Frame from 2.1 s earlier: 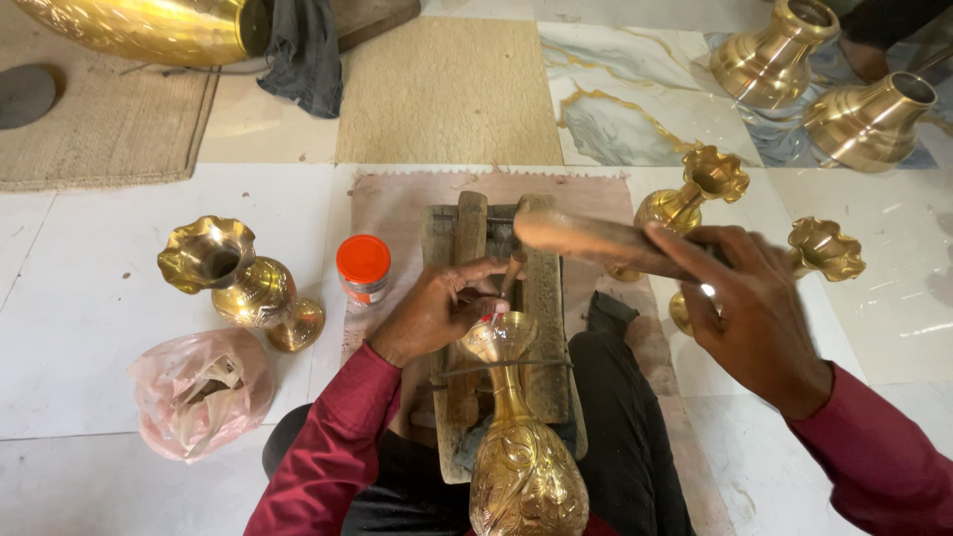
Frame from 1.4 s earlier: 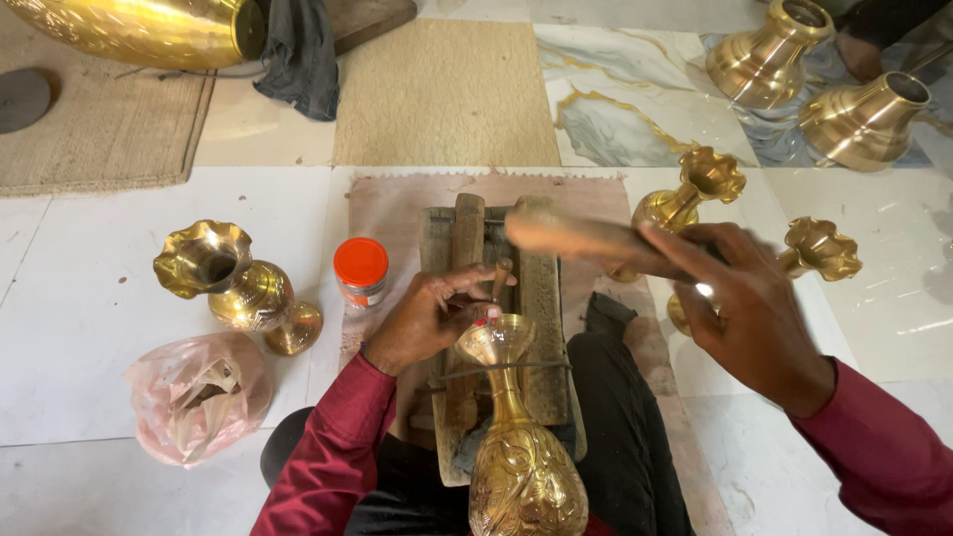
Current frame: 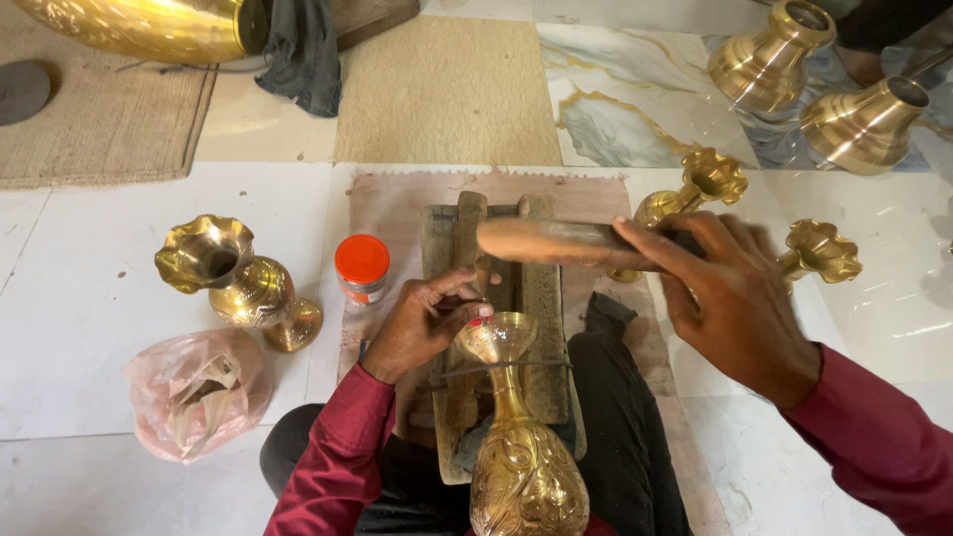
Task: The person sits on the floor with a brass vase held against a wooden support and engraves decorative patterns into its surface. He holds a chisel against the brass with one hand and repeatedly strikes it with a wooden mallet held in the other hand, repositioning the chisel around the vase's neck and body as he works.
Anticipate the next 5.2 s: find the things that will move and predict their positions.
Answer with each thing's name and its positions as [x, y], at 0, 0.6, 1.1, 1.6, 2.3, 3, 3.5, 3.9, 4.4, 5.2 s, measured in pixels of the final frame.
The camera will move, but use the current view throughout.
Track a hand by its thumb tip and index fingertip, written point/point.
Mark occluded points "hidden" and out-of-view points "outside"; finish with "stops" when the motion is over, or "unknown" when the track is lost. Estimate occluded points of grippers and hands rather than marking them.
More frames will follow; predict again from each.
wooden mallet stick: [603, 246] [590, 243] [592, 236] [568, 231] [539, 225] [516, 232] [484, 221] [516, 238] [488, 242] [536, 273]
small metal chisel with red tip: [481, 287] [476, 289] [469, 291] [460, 295] [447, 301] [442, 305] [439, 309] [438, 312] [436, 318] [426, 313]
left hand: [479, 314]/[485, 272] [479, 313]/[485, 278] [474, 313]/[475, 292] [468, 316]/[468, 303] [463, 318]/[455, 312] [462, 318]/[452, 315] [459, 323]/[449, 319] [456, 326]/[450, 320] [455, 329]/[446, 322] [446, 326]/[437, 316]
right hand: [659, 279]/[625, 221] [651, 273]/[605, 220] [644, 262]/[594, 212] [628, 266]/[575, 208] [598, 259]/[538, 204] [578, 259]/[510, 214] [567, 255]/[497, 209] [561, 257]/[492, 229] [552, 260]/[488, 223] [604, 302]/[556, 250]

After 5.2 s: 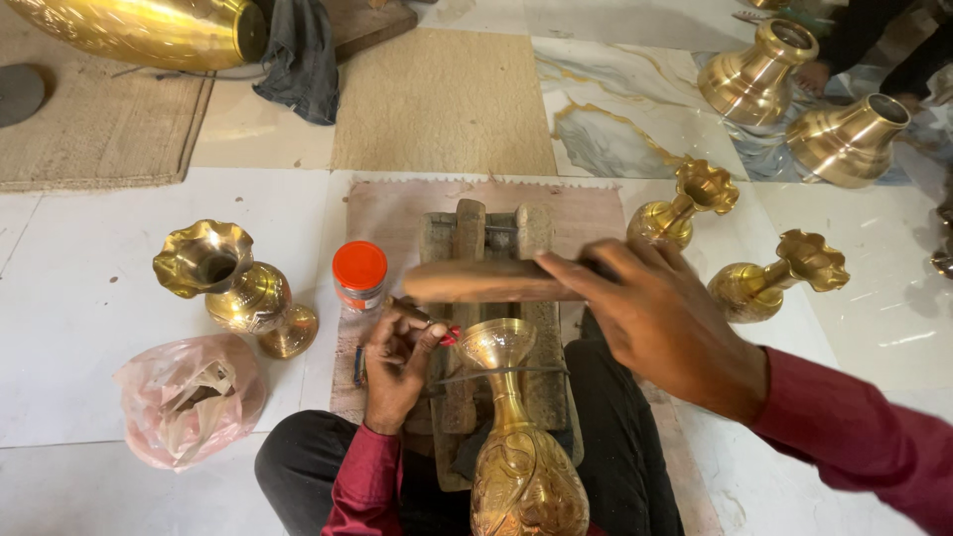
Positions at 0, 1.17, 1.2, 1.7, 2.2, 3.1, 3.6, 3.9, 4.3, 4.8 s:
wooden mallet stick: [533, 280] [647, 330] [626, 332] [620, 337] [620, 337] [599, 343] [587, 340] [576, 337] [554, 335] [527, 341]
small metal chisel with red tip: [423, 320] [506, 334] [506, 337] [500, 340] hidden hidden hidden hidden hidden hidden
left hand: [443, 333]/[434, 323] [491, 353]/[520, 322] [493, 353]/[519, 322] [479, 353]/[513, 327] [480, 353]/[507, 328] [474, 354]/[488, 334] [468, 356]/[475, 335] [464, 356]/[475, 333] [456, 360]/[462, 345] [450, 369]/[458, 353]
right hand: [600, 310]/[553, 258] [668, 366]/[660, 325] [669, 365]/[656, 327] [670, 364]/[661, 325] [666, 366]/[658, 323] [654, 360]/[630, 328] [646, 362]/[619, 318] [639, 354]/[600, 321] [625, 347]/[584, 310] [620, 336]/[549, 320]

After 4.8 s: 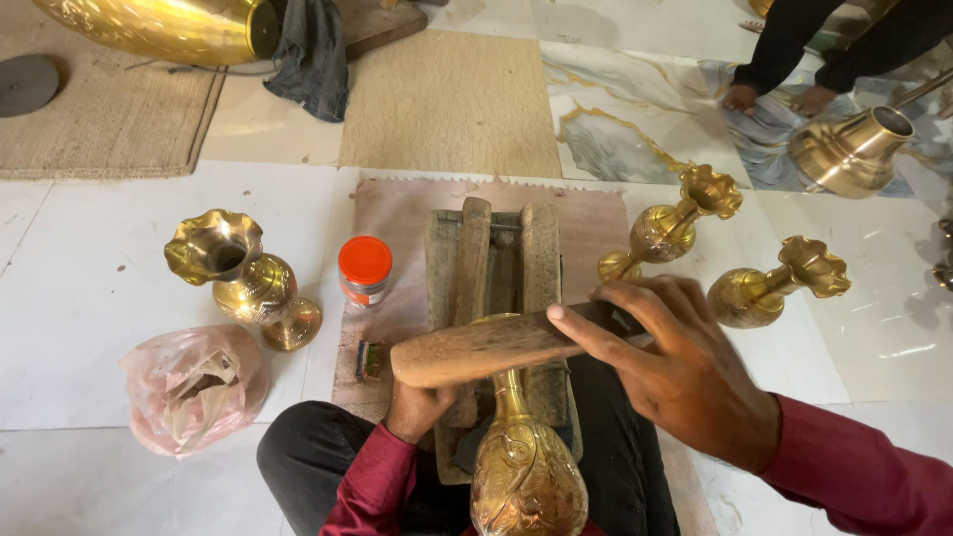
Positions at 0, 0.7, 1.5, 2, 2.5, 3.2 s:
wooden mallet stick: [530, 338] [507, 351] [556, 327] [588, 442] [595, 412] [551, 431]
small metal chisel with red tip: hidden hidden [395, 374] [405, 455] [382, 424] [378, 408]
left hand: [452, 366]/[460, 350] [456, 363]/[456, 350] [416, 373]/[395, 360] [427, 457]/[398, 444] [402, 424]/[372, 406] [410, 410]/[377, 385]
right hand: [623, 336]/[552, 317] [592, 341]/[521, 323] [623, 358]/[579, 308] [563, 494]/[562, 433] [574, 476]/[547, 437] [562, 485]/[532, 472]

